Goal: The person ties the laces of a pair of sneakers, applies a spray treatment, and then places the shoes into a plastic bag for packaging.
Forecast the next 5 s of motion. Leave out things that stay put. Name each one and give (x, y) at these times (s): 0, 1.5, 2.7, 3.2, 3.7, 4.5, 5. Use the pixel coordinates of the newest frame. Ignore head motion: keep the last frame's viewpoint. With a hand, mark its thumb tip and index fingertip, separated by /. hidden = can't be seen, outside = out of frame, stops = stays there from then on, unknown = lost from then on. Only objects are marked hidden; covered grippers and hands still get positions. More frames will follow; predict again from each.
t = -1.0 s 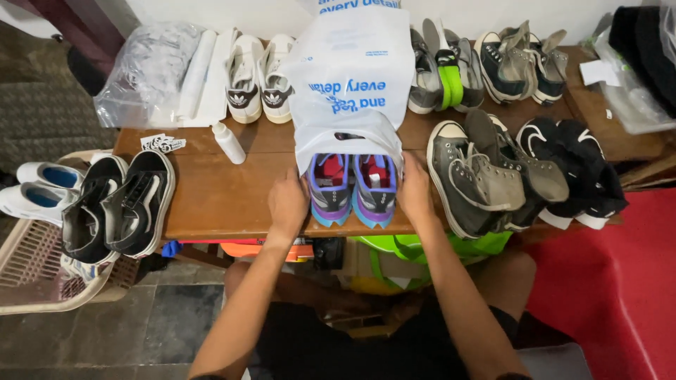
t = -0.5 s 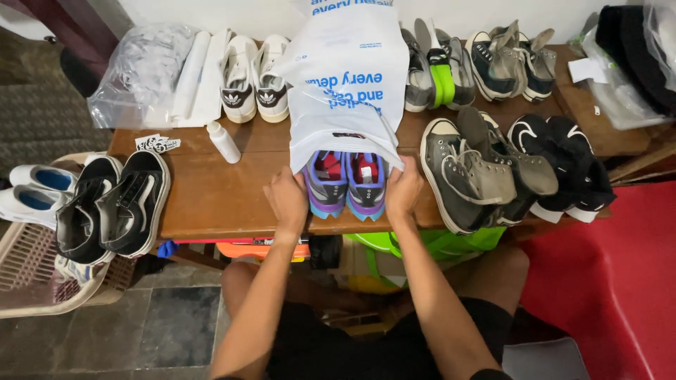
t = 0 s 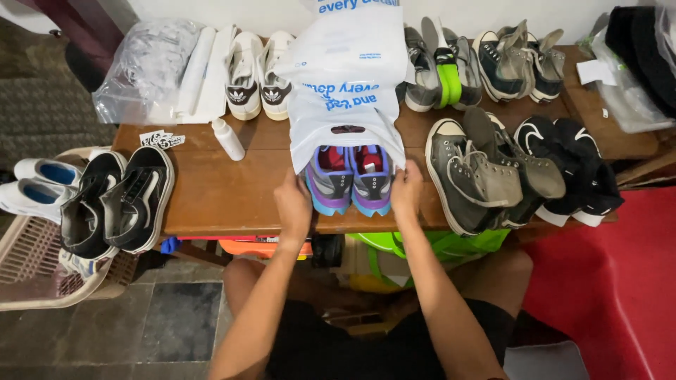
white plastic bag with blue lettering: (346, 90) (343, 95) (338, 104) (371, 74) (360, 66) (352, 78) (353, 99)
pair of purple and blue sneakers: (350, 178) (345, 173) (325, 207) (349, 167) (339, 152) (339, 154) (357, 164)
left hand: (299, 181)/(302, 178) (323, 167)/(335, 149) (347, 173)/(356, 172) (307, 160)/(300, 126) (344, 171)/(337, 153) (352, 165)/(362, 174) (355, 194)/(363, 199)
right hand: (402, 168)/(396, 165) (329, 200)/(329, 174) (330, 209)/(338, 188) (350, 178)/(361, 160) (344, 161)/(355, 143) (338, 155)/(347, 140) (348, 160)/(350, 147)

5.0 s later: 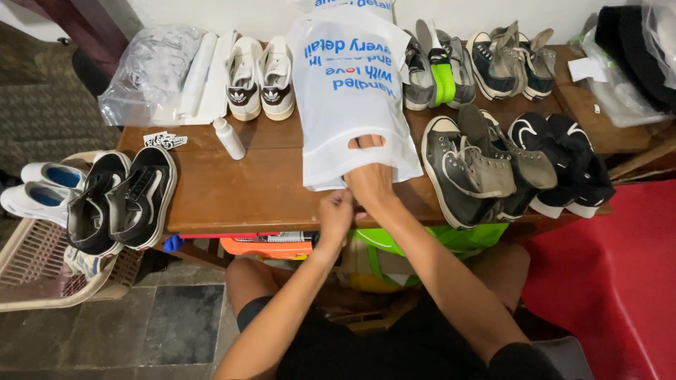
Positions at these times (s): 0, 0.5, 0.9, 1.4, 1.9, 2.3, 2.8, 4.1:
pair of purple and blue sneakers: (356, 159) (373, 168) (372, 169) (366, 172) hidden hidden hidden (354, 156)
left hand: (355, 191)/(363, 196) (334, 211)/(304, 188) (341, 195)/(316, 177) (333, 198)/(308, 166) (326, 191)/(324, 182) (334, 189)/(302, 151) (326, 187)/(321, 172) (308, 180)/(300, 145)
right hand: (347, 156)/(349, 143) (371, 200)/(367, 185) (379, 194)/(407, 149) (377, 197)/(403, 141) (391, 184)/(396, 185) (368, 199)/(393, 148) (371, 182)/(383, 168) (420, 171)/(409, 133)

